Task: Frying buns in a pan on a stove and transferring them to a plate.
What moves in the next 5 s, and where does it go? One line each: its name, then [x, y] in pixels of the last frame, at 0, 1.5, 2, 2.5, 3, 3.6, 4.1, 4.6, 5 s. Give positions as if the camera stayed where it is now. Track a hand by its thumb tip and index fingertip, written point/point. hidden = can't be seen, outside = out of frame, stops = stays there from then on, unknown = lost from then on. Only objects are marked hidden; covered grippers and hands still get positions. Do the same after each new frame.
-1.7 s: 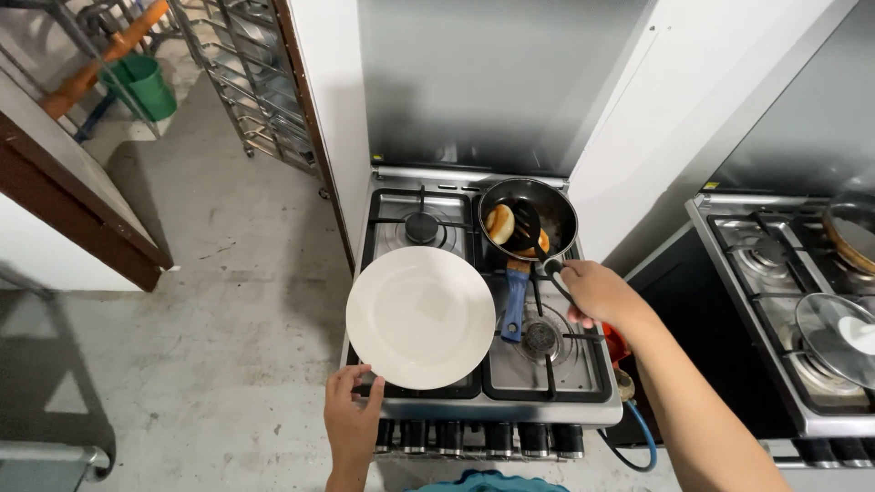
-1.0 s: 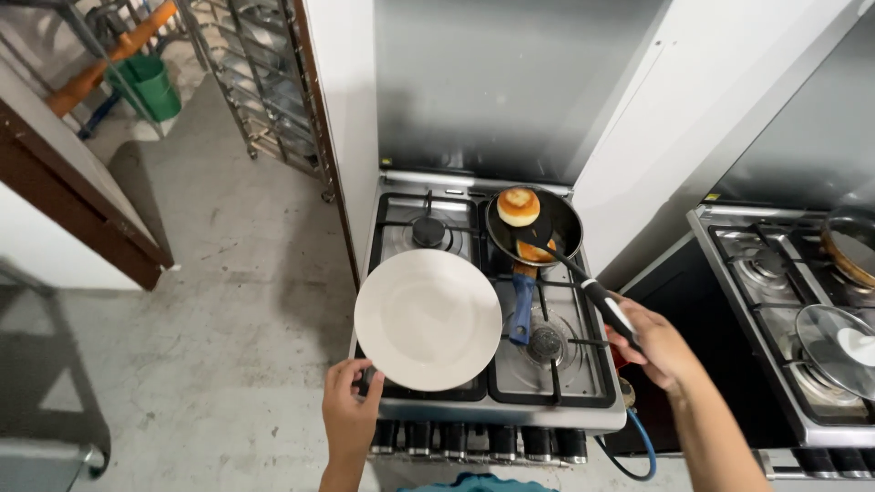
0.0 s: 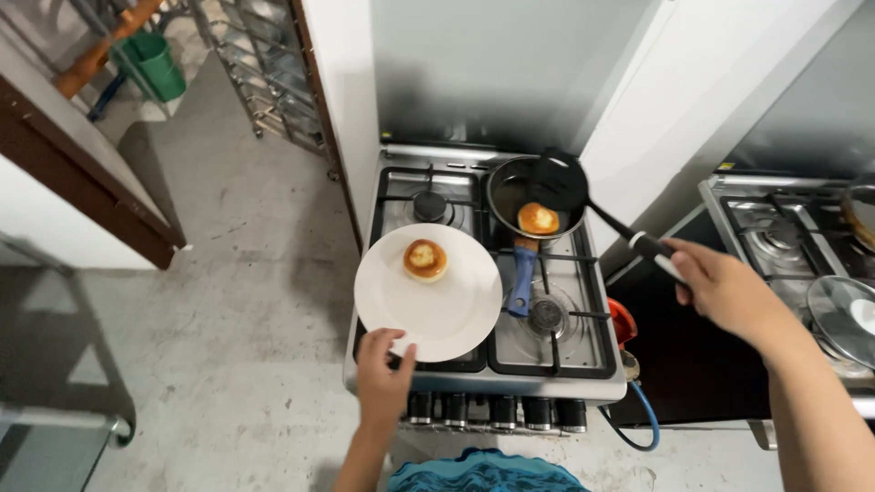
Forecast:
black slotted spatula: [618, 227] [638, 219] [639, 219] [636, 225] [626, 233] [576, 272] [593, 234] [604, 223] [605, 213]
golden brown fried bun: [537, 219] [537, 219] [529, 211] [524, 213] [536, 201] [533, 200] [545, 179] [545, 172] [540, 172]
left hand: [414, 348]/[402, 334] [519, 313]/[503, 309] [521, 311]/[504, 307] [520, 312]/[504, 307] [522, 309]/[506, 306] stops
right hand: [674, 257]/[664, 243] [692, 232]/[680, 221] [697, 239]/[681, 221] [695, 253]/[682, 234] [678, 264]/[669, 242] [617, 337]/[617, 327] [615, 303]/[618, 265] [621, 281]/[626, 243] [626, 264]/[626, 230]

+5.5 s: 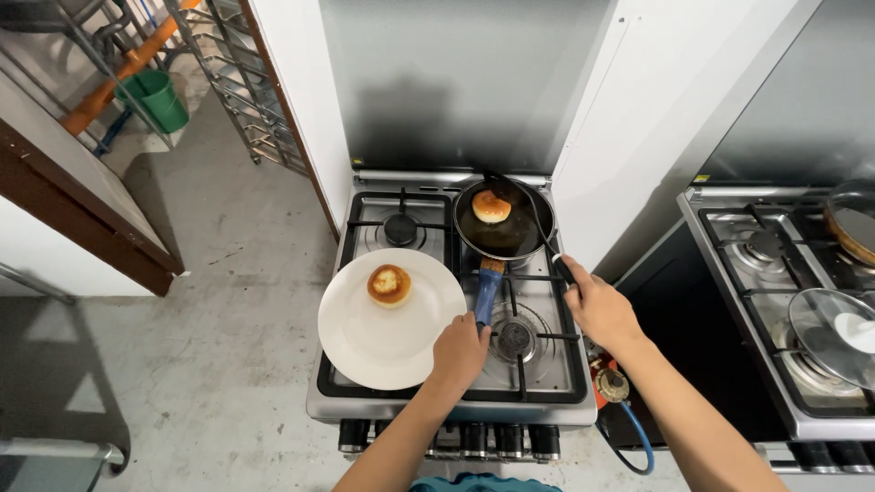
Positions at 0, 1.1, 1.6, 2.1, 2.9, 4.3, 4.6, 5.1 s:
black slotted spatula: [543, 234] [562, 261] [537, 260] [542, 267] [504, 301] [396, 342] [409, 342] [409, 342]
golden brown fried bun: [491, 206] [481, 233] [478, 223] [478, 221] [425, 298] stops
left hand: [488, 329]/[472, 325] [488, 343]/[472, 335] [485, 351]/[466, 333] [456, 378]/[443, 360] [402, 395]/[390, 380] [390, 422]/[386, 422] [391, 435]/[386, 432] outside
right hand: [572, 289]/[568, 253] [610, 277]/[595, 271] [569, 285]/[563, 274] [589, 290]/[571, 283] [547, 323]/[538, 304] [454, 404]/[453, 369] [513, 415]/[505, 396] [538, 316]/[529, 291]

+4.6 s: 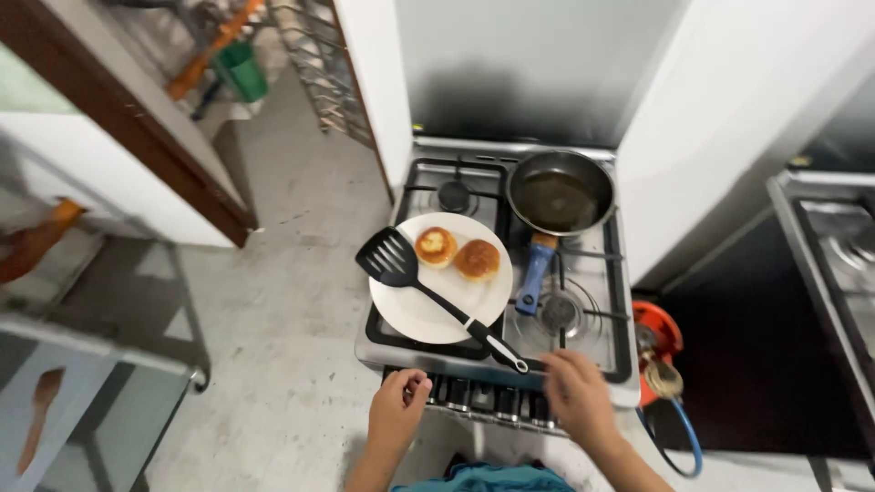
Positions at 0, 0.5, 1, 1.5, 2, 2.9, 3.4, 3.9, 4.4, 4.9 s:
small raw dough ball: hidden hidden outside outside outside outside outside outside outside [535, 388]
left hand: [428, 380]/[425, 378] [494, 466]/[488, 459] outside outside outside outside outside outside outside outside
right hand: [548, 377]/[542, 358] [583, 279]/[577, 252] outside outside outside outside outside outside outside [527, 393]/[487, 358]

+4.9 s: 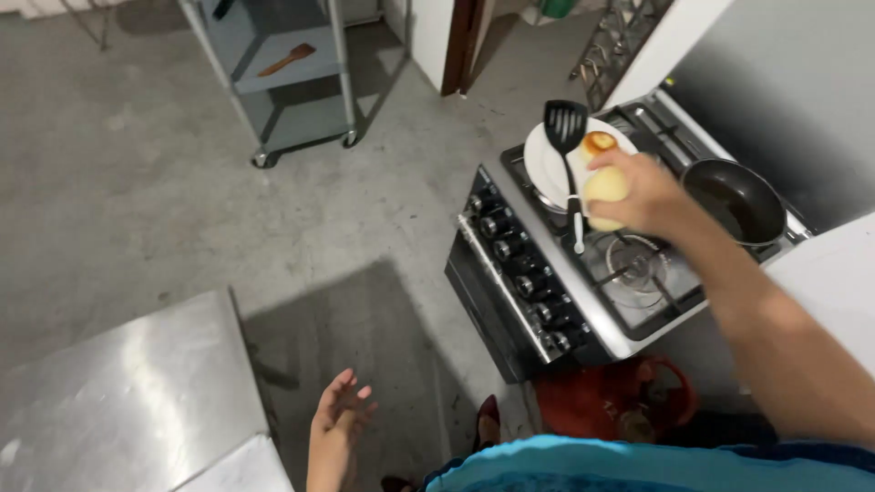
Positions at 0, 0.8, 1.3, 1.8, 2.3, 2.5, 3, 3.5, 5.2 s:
small raw dough ball: [608, 198] [727, 222] stops
left hand: [352, 405]/[347, 375] [396, 377]/[386, 354] [383, 393]/[375, 369] [388, 447]/[373, 422] outside outside outside outside unknown
right hand: [593, 211]/[594, 168] [716, 222]/[729, 201] [774, 165]/[777, 156] [504, 211]/[502, 203] outside outside outside outside outside

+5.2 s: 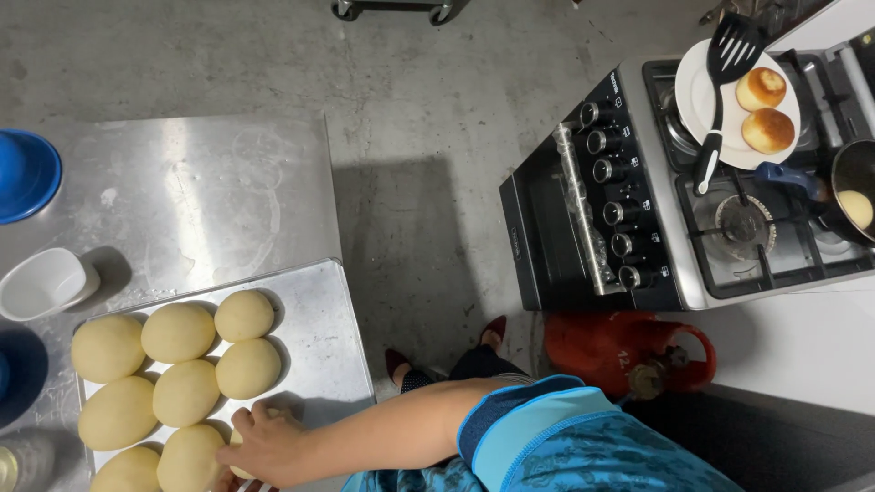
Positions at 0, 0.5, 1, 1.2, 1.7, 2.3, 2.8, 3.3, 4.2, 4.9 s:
frying pan with blue handle: [857, 191] [857, 191] [857, 191] [857, 191] [857, 191] [857, 191] [857, 191] [857, 191] [857, 191] outside
raw dough ball: [250, 451] [247, 456] [259, 425] [387, 298] [841, 169] outside [870, 208] [866, 195] stops
right hand: [264, 485]/[228, 463] [246, 482]/[228, 470] [283, 440]/[233, 426] [403, 335]/[361, 296] [809, 191]/[840, 147] [863, 200]/outside [850, 209]/outside outside [678, 156]/[691, 144] [780, 191]/[750, 188]

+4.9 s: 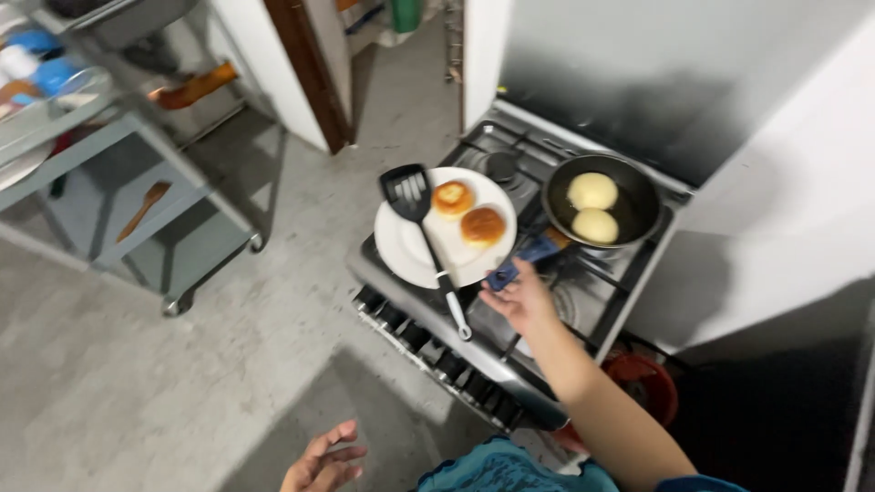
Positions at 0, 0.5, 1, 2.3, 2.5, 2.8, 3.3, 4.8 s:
black slotted spatula: [432, 253] [432, 253] [432, 253] [432, 253] [432, 253] [432, 253] [432, 253] [614, 248]
left hand: [337, 462]/[343, 431] [353, 379]/[369, 353] [329, 307]/[355, 292] [380, 341]/[402, 330] [394, 356]/[413, 348] [420, 355]/[437, 350] [449, 331]/[462, 330] [366, 325]/[383, 333]
right hand: [519, 260]/[504, 267] [533, 281]/[533, 292] [540, 294]/[540, 300] [548, 286]/[545, 295] [547, 286]/[546, 295] [550, 292]/[547, 301] [595, 340]/[597, 337] [550, 327]/[561, 332]

